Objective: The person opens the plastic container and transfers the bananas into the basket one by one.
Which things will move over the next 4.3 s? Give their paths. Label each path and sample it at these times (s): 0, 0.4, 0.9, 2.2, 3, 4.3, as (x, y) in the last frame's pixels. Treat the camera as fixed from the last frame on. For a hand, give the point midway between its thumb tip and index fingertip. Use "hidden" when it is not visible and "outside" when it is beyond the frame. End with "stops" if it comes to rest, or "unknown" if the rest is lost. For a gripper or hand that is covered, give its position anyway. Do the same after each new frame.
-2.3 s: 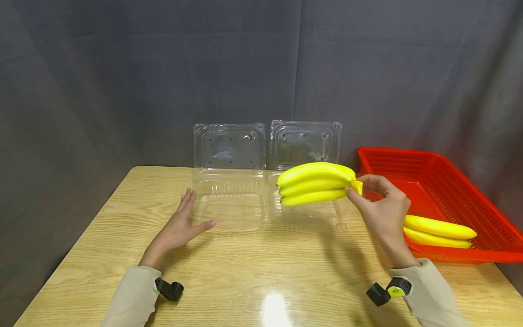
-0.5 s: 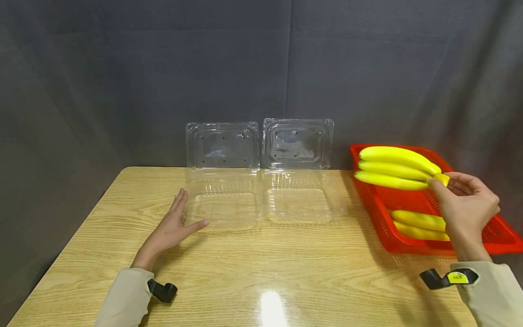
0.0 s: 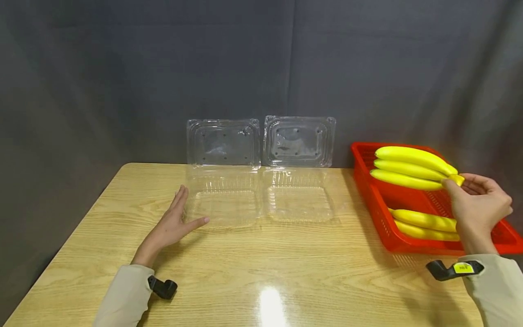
bunch of three yellow bananas: (413, 169) (414, 171) (413, 180) (409, 187) (405, 191) (404, 192)
right hand: (445, 176) (446, 180) (440, 187) (431, 189) (428, 193) (427, 196)

